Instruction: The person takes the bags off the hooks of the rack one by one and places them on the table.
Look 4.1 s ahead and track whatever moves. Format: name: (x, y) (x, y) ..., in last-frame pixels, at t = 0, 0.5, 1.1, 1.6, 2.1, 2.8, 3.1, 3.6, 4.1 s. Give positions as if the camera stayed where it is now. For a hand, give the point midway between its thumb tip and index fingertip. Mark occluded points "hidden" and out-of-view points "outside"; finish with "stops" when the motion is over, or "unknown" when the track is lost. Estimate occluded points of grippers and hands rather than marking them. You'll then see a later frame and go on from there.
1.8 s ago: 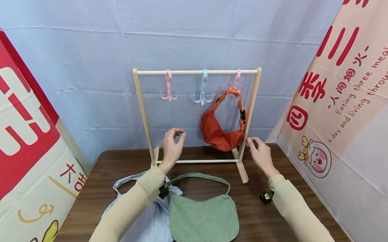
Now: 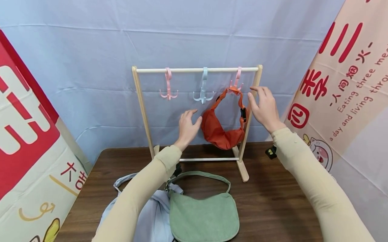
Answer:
orange sling bag: (221, 133) (221, 133) (221, 133) (221, 133) (221, 133) (221, 135) (221, 137) (218, 136) (215, 138)
left hand: (204, 113) (207, 112) (209, 109) (211, 108) (214, 108) (218, 110) (218, 112) (220, 111) (223, 109)
right hand: (254, 91) (249, 78) (243, 71) stops

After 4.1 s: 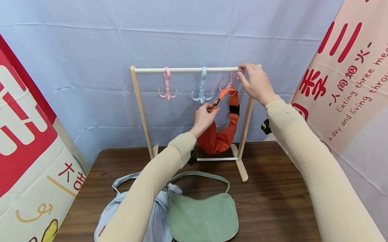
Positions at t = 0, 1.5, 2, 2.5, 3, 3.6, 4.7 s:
orange sling bag: (215, 138) (214, 129) (215, 126) (214, 130) (212, 131) (209, 135) (208, 141)
left hand: (222, 109) (230, 89) (233, 84) (234, 86) (232, 89) (228, 91) (223, 95)
right hand: (243, 70) (242, 69) (242, 70) (243, 69) (243, 69) (245, 70) (244, 97)

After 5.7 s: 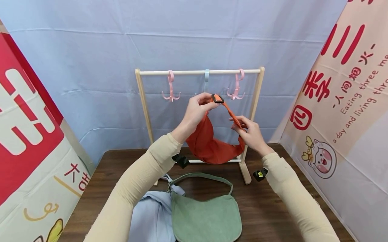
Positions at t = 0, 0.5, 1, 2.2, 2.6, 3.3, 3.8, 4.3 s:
orange sling bag: (212, 148) (213, 150) (213, 153) (214, 155) (216, 155) (217, 154) (220, 153) (222, 155)
left hand: (223, 101) (215, 104) (208, 109) (200, 111) (199, 112) (196, 113) (198, 117) (197, 118)
right hand: (235, 124) (243, 122) (247, 121) (248, 124) (252, 122) (256, 125) (259, 127) (260, 127)

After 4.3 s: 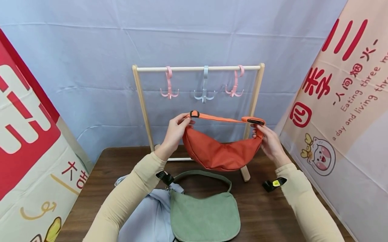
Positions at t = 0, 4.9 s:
orange sling bag: (221, 153) (258, 208)
left hand: (196, 116) (231, 181)

